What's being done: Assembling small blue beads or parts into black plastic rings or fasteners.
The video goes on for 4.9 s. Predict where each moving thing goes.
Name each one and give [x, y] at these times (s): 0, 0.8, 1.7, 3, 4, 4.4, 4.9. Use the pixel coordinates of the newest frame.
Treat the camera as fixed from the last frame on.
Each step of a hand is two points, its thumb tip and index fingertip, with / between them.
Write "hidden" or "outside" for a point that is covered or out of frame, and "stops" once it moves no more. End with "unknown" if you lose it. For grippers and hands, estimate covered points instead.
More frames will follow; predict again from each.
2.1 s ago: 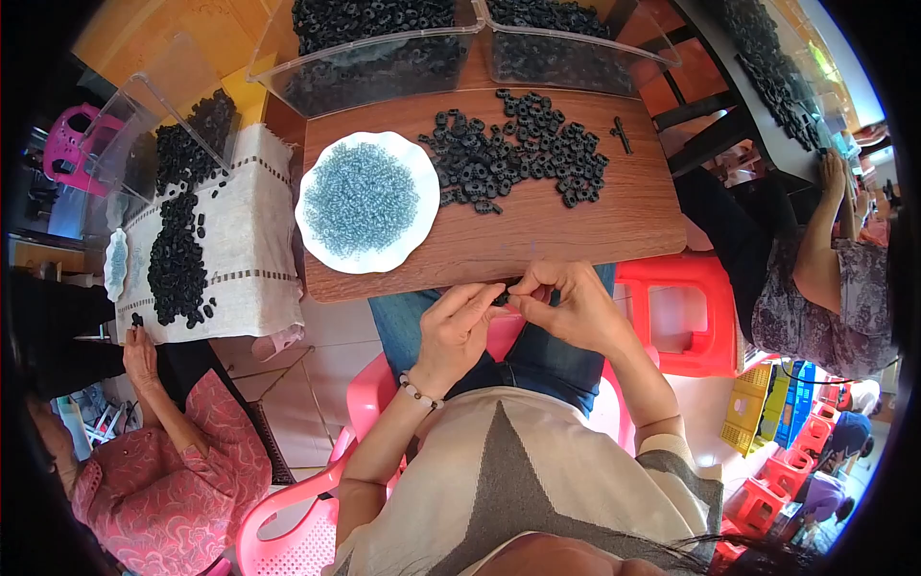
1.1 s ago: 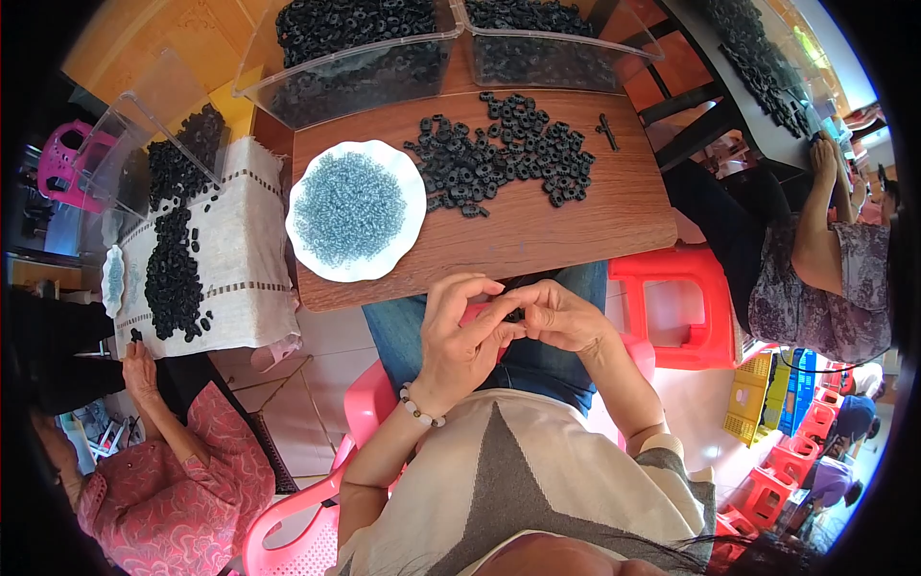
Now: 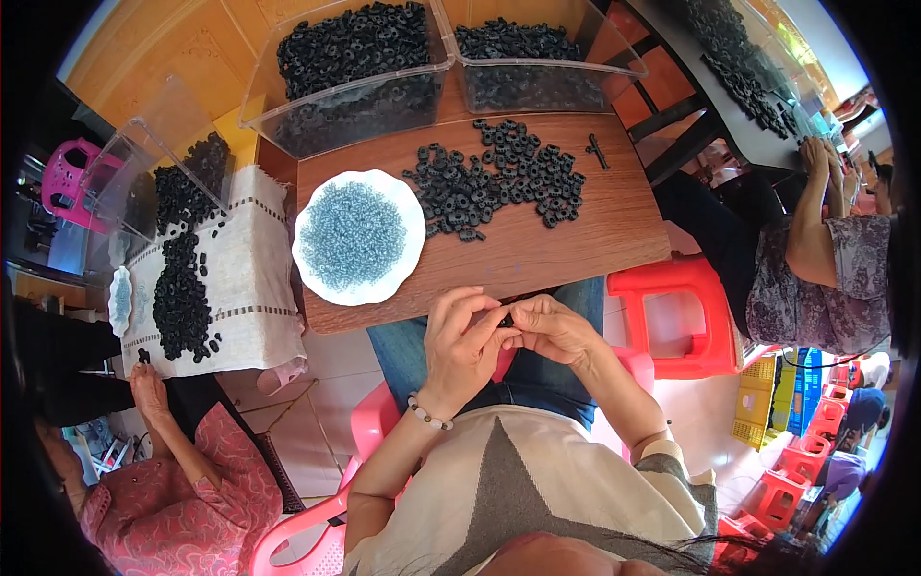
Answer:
black plastic ring piece: hidden hidden hidden [462, 310] [436, 313] [416, 305] [442, 308]
small blue bead: hidden hidden hidden hidden hidden [396, 250] [445, 301]
left hand: [508, 331]/[505, 310] [484, 310]/[476, 295] [479, 311]/[477, 305] [456, 315]/[464, 304] [434, 319]/[439, 306] [418, 312]/[414, 288] [447, 318]/[440, 293]
right hand: [521, 307]/[492, 322] [500, 260]/[508, 256] [489, 208]/[486, 190] [457, 269]/[451, 258] [379, 218]/[377, 213] [410, 254]/[406, 247] [467, 308]/[455, 294]

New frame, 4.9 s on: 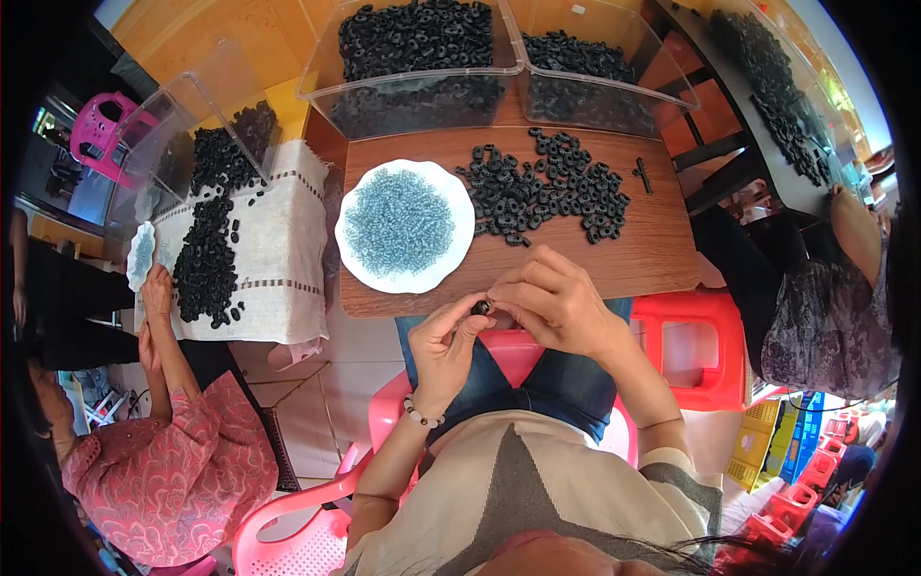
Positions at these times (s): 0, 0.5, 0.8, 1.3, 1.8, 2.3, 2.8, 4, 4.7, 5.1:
black plastic ring piece: [481, 307] [485, 305] [482, 305] [488, 307] [503, 315] [511, 325] [517, 325] [525, 331] [534, 331] [540, 337]
black plastic ring cap: hidden hidden hidden [546, 221] [515, 314] [518, 324] hidden [533, 330] [545, 331] [553, 338]
left hand: [484, 317]/[480, 292] [486, 311]/[489, 292] [482, 310]/[487, 293] [490, 316]/[491, 295] [510, 324]/[506, 299] [510, 331]/[514, 311] [513, 325]/[516, 313] [523, 335]/[528, 315] [539, 341]/[539, 315] [537, 347]/[543, 321]
right hand: [507, 310]/[499, 294] [523, 283]/[519, 263] [561, 219]/[557, 211] [557, 227]/[556, 218] [526, 316]/[521, 310] [529, 326]/[528, 324] [535, 330]/[534, 326] [543, 335]/[542, 333] [562, 315]/[532, 310] [587, 326]/[515, 329]

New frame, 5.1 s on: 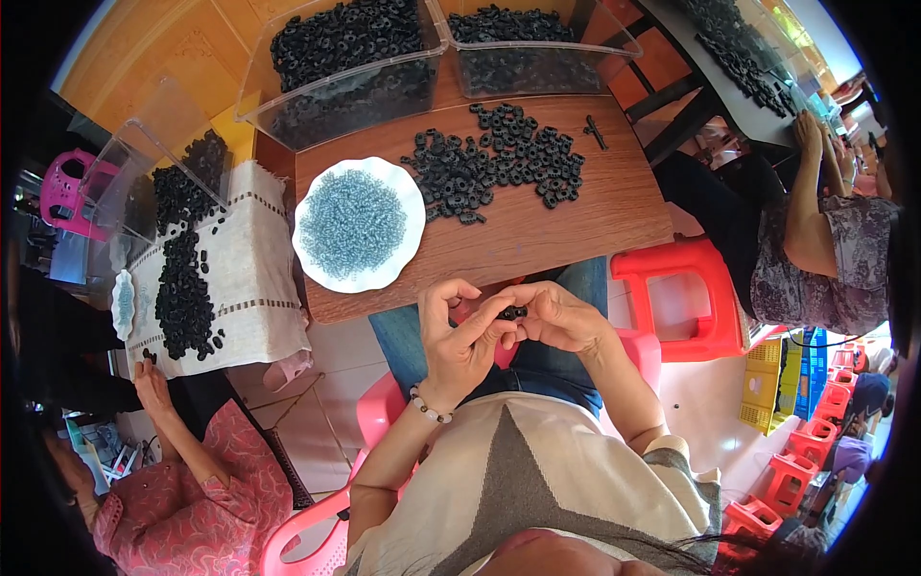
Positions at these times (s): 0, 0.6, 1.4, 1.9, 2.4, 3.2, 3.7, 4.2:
black plastic ring piece: [508, 312] [507, 318] [500, 302] [509, 205] hidden hidden hidden hidden
black plastic ring piece: hidden hidden hidden hidden hidden [466, 222] [466, 293] [442, 295]
left hand: [507, 323]/[507, 296] [508, 327]/[506, 302] [510, 323]/[492, 292] [483, 301]/[472, 283] [474, 297]/[472, 289] [465, 287]/[459, 274] [467, 299]/[471, 278] [441, 298]/[446, 278]
right hand: [551, 293]/[483, 308] [529, 308]/[486, 306] [530, 275]/[501, 284] [516, 198]/[517, 195] [528, 93]/[527, 89] [478, 226]/[478, 213] [484, 297]/[474, 278] [436, 233]/[428, 223]

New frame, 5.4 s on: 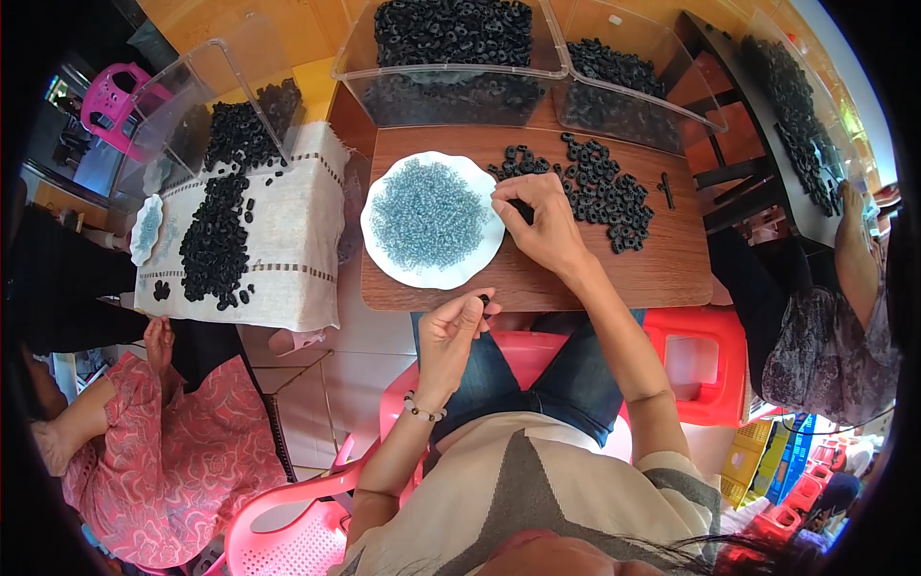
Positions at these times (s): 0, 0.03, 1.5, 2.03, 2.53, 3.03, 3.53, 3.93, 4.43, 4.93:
black plastic ring piece: [484, 300] [483, 300] [517, 320] [524, 334] [525, 327] [520, 319] [527, 326] [527, 330] [529, 335] [533, 341]
black plastic ring cap: [554, 244] [554, 244] [554, 244] [554, 244] [554, 244] [548, 307] [541, 323] [541, 326] [540, 332] [545, 332]
small blue bead: [492, 197] [492, 197] [527, 319] hidden hidden hidden hidden hidden hidden hidden
left hand: [476, 299]/[490, 287] [477, 299]/[491, 288] [518, 330]/[521, 302] [525, 341]/[531, 319] [526, 337]/[533, 311] [527, 330]/[526, 307] [529, 335]/[530, 310] [528, 338]/[531, 314] [525, 339]/[532, 318] [525, 344]/[534, 327]
right hand: [496, 205]/[498, 200] [498, 205]/[499, 199] [539, 327]/[542, 316] [540, 335]/[546, 319] [552, 258]/[562, 248] [554, 302]/[549, 298] [550, 329]/[547, 319] [548, 334]/[547, 326] [547, 340]/[546, 332] [545, 344]/[544, 342]

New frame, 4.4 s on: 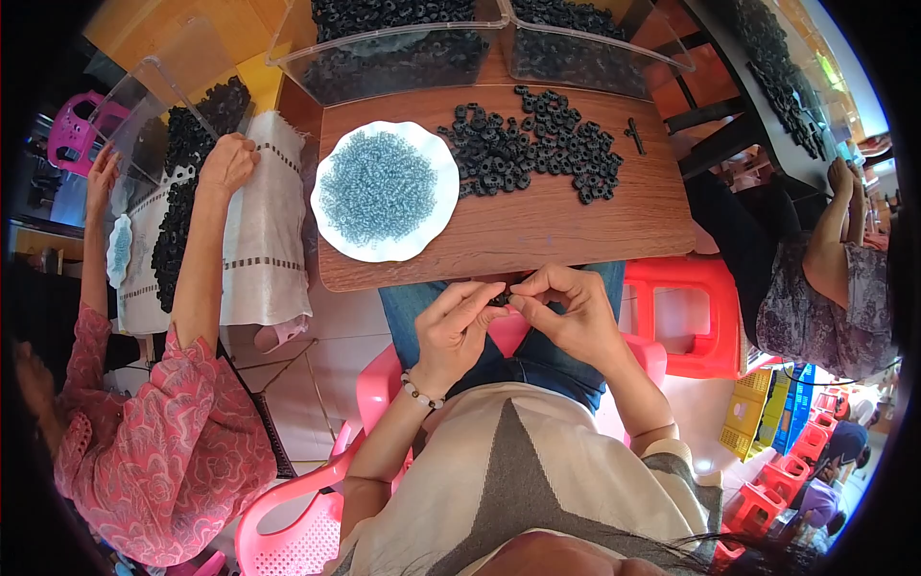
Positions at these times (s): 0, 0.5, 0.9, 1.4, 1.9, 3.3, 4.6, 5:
black plastic ring piece: [498, 300] [503, 306] [505, 298] [530, 311] [521, 298] hidden hidden hidden
left hand: [494, 303]/[499, 281] [495, 309]/[502, 290] [507, 306]/[506, 283] [528, 324]/[533, 296] [521, 316]/[519, 288] [494, 278]/[493, 268] [488, 266]/[491, 247] [484, 274]/[487, 250]
right hand: [517, 302]/[515, 295] [516, 307]/[516, 305] [530, 290]/[516, 273] [554, 305]/[504, 303] [548, 286]/[496, 291] [538, 159]/[535, 142] [515, 247]/[507, 228] [473, 182]/[467, 171]

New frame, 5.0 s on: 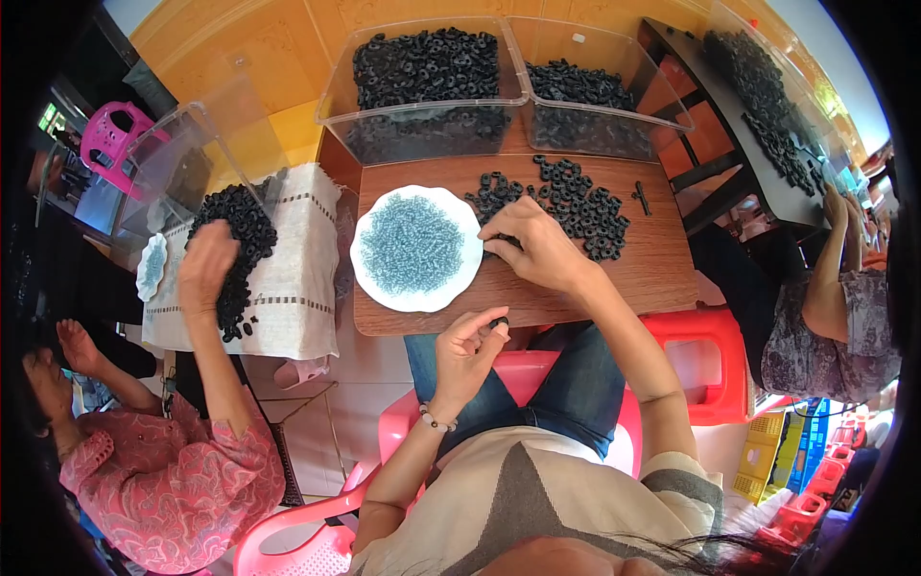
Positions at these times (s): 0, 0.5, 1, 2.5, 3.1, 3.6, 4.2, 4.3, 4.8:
black plastic ring piece: [499, 323] [495, 318] [482, 317] [486, 320] [492, 325] [498, 329] [504, 335] [504, 335] [508, 343]
black plastic ring cap: hidden hidden hidden hidden hidden [514, 320] [514, 331] [514, 331] [515, 339]
small blue bead: hidden [462, 236] [485, 308] hidden hidden hidden hidden hidden hidden
left hand: [501, 328]/[505, 307] [493, 326]/[496, 306] [483, 327]/[483, 302] [489, 329]/[492, 307] [494, 333]/[496, 311] [502, 337]/[502, 316] [507, 340]/[506, 320] [507, 340]/[506, 320] [503, 345]/[509, 328]
right hand: [493, 245]/[488, 235] [470, 239]/[470, 230] [501, 310]/[500, 297] [556, 206]/[559, 203] [551, 209]/[554, 202] [523, 322]/[516, 313] [520, 333]/[519, 328] [520, 334]/[520, 329] [520, 343]/[521, 342]

